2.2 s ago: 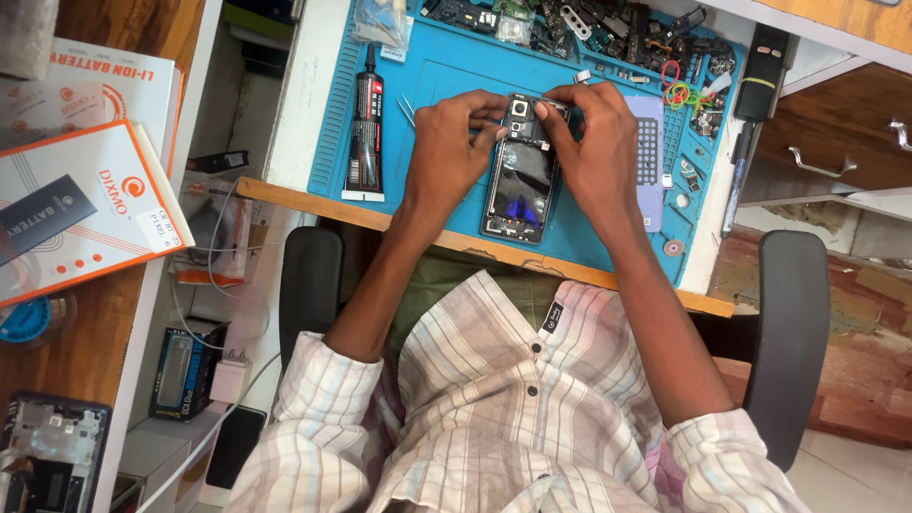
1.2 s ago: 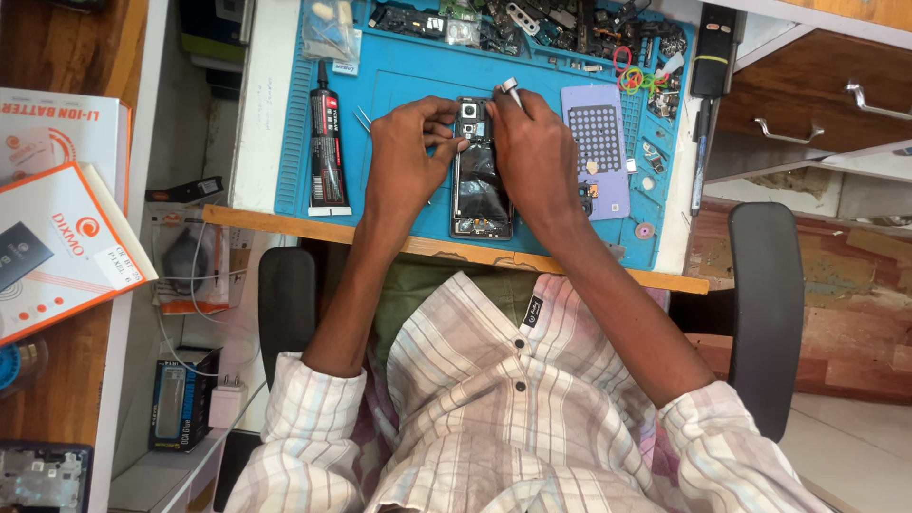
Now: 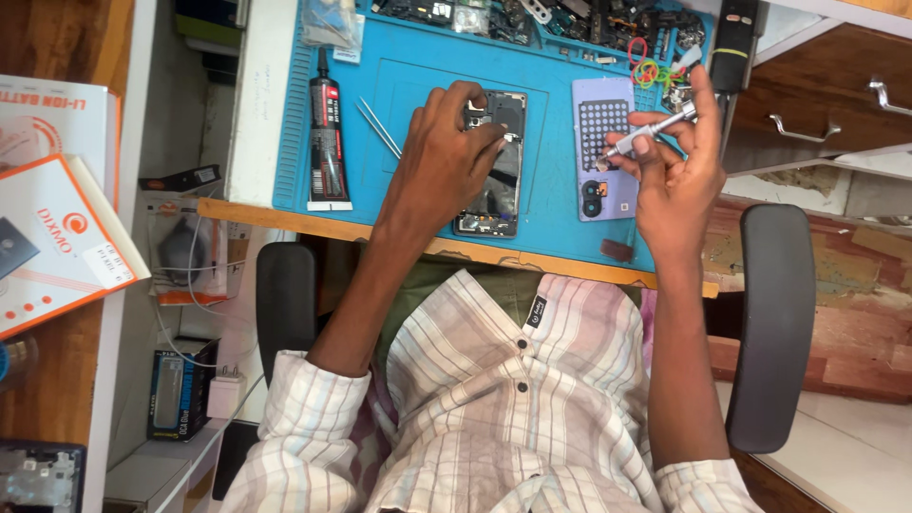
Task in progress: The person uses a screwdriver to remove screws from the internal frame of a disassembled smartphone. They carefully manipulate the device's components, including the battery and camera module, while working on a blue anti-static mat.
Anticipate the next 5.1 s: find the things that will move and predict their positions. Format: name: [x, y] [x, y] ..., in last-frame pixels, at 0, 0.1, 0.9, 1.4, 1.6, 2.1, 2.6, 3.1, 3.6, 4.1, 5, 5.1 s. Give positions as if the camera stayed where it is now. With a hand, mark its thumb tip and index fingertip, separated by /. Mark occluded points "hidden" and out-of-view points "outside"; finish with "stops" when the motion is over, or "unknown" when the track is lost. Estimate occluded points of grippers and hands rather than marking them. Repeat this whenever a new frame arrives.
silver precision screwdriver: [648, 131] [652, 133] [647, 105] [689, 106] [682, 104] [696, 122] [593, 130] [591, 133] [594, 134] [595, 134] [591, 105] [588, 105]
left hand: [500, 147]/[503, 131] [499, 147]/[502, 131] [500, 148]/[499, 133] [502, 147]/[501, 133] [503, 149]/[501, 132] [509, 150]/[506, 136] [548, 174]/[532, 143] [536, 163]/[529, 150] [535, 165]/[528, 153] [533, 164]/[527, 153] [477, 141]/[491, 125] [475, 151]/[505, 120]
right hand: [640, 134]/[707, 83] [644, 129]/[710, 81] [642, 105]/[699, 59] [684, 108]/[751, 63] [679, 108]/[746, 61] [687, 123]/[759, 80] [594, 127]/[641, 75] [594, 130]/[639, 82] [593, 133]/[646, 83] [595, 133]/[647, 84] [582, 107]/[647, 57] [574, 106]/[640, 57]

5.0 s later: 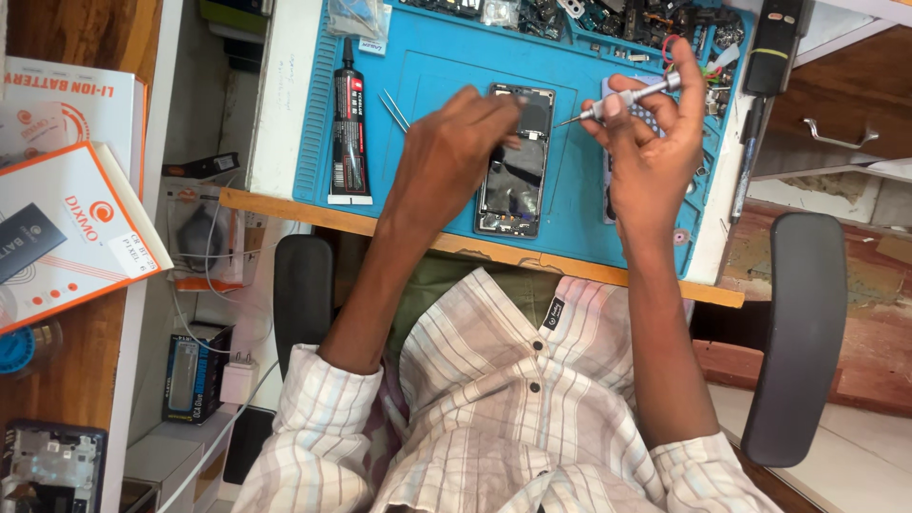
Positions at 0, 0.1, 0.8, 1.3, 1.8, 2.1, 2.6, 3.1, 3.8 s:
silver precision screwdriver: [623, 98] [620, 98] [613, 101] [565, 112] stops
left hand: [504, 132]/[519, 116] [500, 142]/[534, 111] [499, 148]/[537, 116] [498, 148]/[531, 116] [500, 149]/[534, 124] [509, 150]/[520, 133] [516, 145]/[510, 142] [518, 143]/[510, 140] [524, 146]/[513, 142]
right hand: [614, 100]/[685, 50] [605, 99]/[678, 49] [593, 101]/[663, 50] [586, 118]/[568, 78] [565, 121]/[562, 71] [558, 125]/[560, 73] [559, 128]/[574, 66] [564, 126]/[554, 70] [559, 117]/[574, 58]

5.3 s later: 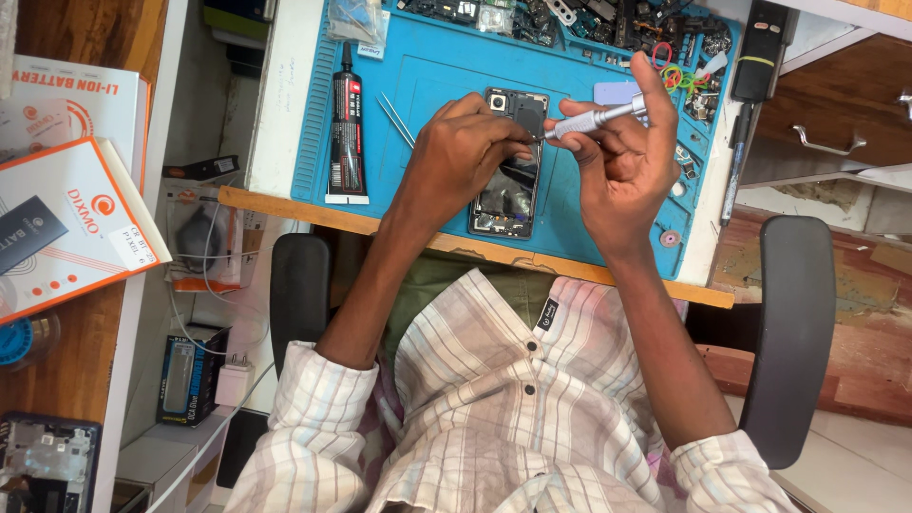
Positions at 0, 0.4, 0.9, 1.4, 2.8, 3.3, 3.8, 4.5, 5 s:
silver precision screwdriver: [594, 118] [598, 113] [556, 97] [538, 101] [516, 113] [556, 95] [542, 98] [521, 96] [516, 96]
left hand: [522, 149]/[524, 137] [504, 134]/[500, 126] [475, 151]/[487, 140] [471, 147]/[481, 142] [470, 130]/[458, 126] [491, 140]/[485, 132] [495, 142]/[490, 131] [463, 131]/[444, 130] [466, 131]/[447, 130]
right hand: [565, 137]/[640, 70] [574, 123]/[652, 59] [541, 106]/[599, 41] [532, 109]/[553, 45] [540, 121]/[507, 69] [534, 114]/[600, 39] [524, 121]/[585, 41] [519, 107]/[541, 34] [509, 110]/[534, 35]

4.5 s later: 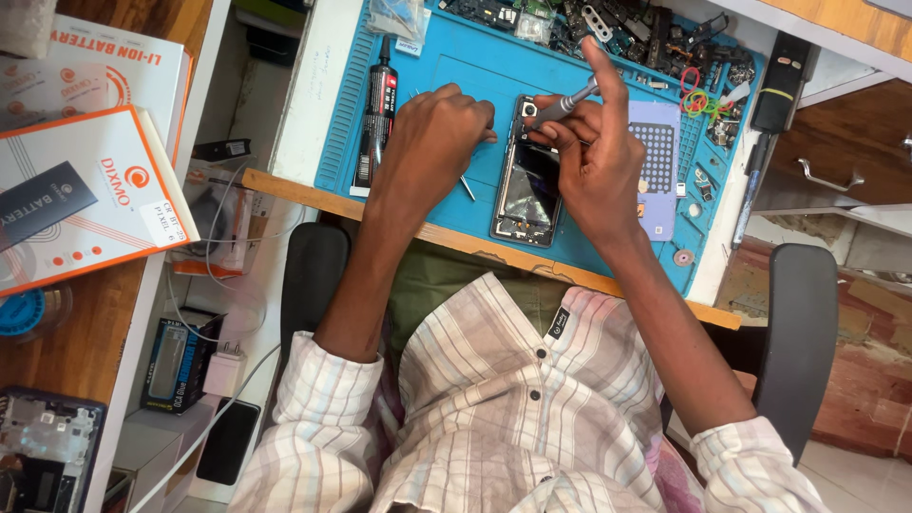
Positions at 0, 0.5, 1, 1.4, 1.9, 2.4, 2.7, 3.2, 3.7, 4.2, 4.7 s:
silver precision screwdriver: [561, 107] [556, 106] [567, 102] [571, 101] [577, 98] [583, 97] [589, 96] [569, 104] [553, 109] [532, 120] [536, 113]
left hand: [494, 136]/[476, 133] [498, 136]/[479, 133] [502, 140]/[492, 136] [505, 138]/[495, 136] [519, 130]/[518, 123] [525, 135]/[518, 126] [507, 130]/[501, 122] [501, 132]/[490, 131] [502, 134]/[488, 135] [496, 131]/[489, 133] [504, 135]/[488, 131]
right hand: [556, 117]/[592, 48] [546, 120]/[584, 48] [551, 111]/[609, 42] [556, 109]/[604, 50] [570, 105]/[613, 48] [571, 107]/[628, 41] [572, 107]/[636, 43] [548, 114]/[609, 51] [554, 121]/[583, 59] [549, 134]/[526, 80] [541, 134]/[528, 81]

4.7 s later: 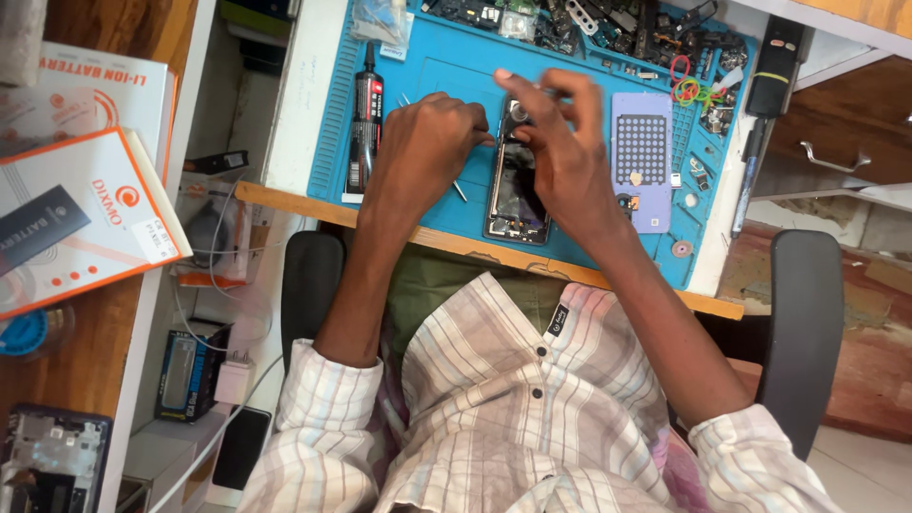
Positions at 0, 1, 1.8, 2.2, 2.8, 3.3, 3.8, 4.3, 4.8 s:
silver precision screwdriver: [516, 111] [522, 113] [550, 107] [555, 104] [556, 104] [588, 88] [627, 79] [615, 79] [595, 81]
right hand: [524, 132]/[504, 80] [535, 130]/[512, 82] [520, 123]/[566, 55] [532, 120]/[598, 52] [531, 118]/[598, 52] [569, 98]/[650, 34] [617, 83]/[685, 34] [601, 82]/[659, 28] [581, 93]/[610, 31]

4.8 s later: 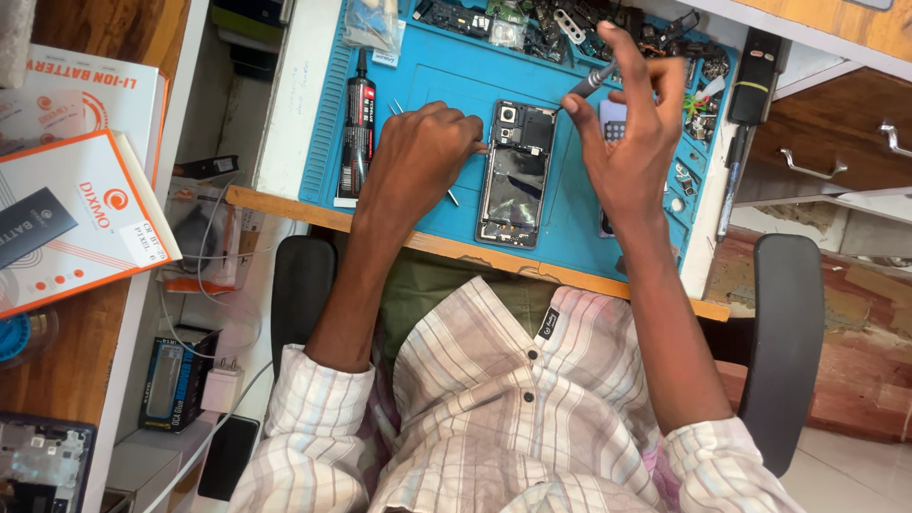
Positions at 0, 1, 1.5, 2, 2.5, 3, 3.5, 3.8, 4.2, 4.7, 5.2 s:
silver precision screwdriver: [589, 84] [578, 80] [578, 87] [581, 85] [580, 86] [570, 91] [581, 90] [578, 89] [614, 79] [576, 96] [580, 96]
left hand: [484, 149]/[464, 143] [488, 131]/[503, 114] [495, 134]/[512, 112] [479, 121]/[481, 112] [469, 134]/[493, 114] [485, 137]/[494, 108] [484, 137]/[487, 123] [476, 138]/[488, 121] [496, 133]/[487, 119] [513, 129]/[502, 122] [515, 133]/[504, 124]
right hand: [575, 97]/[603, 36] [583, 94]/[586, 34] [575, 95]/[591, 30] [579, 97]/[593, 30] [565, 98]/[593, 32] [575, 105]/[581, 37] [571, 105]/[595, 39] [573, 99]/[591, 36] [581, 89]/[659, 32] [553, 114]/[638, 48] [558, 115]/[644, 45]

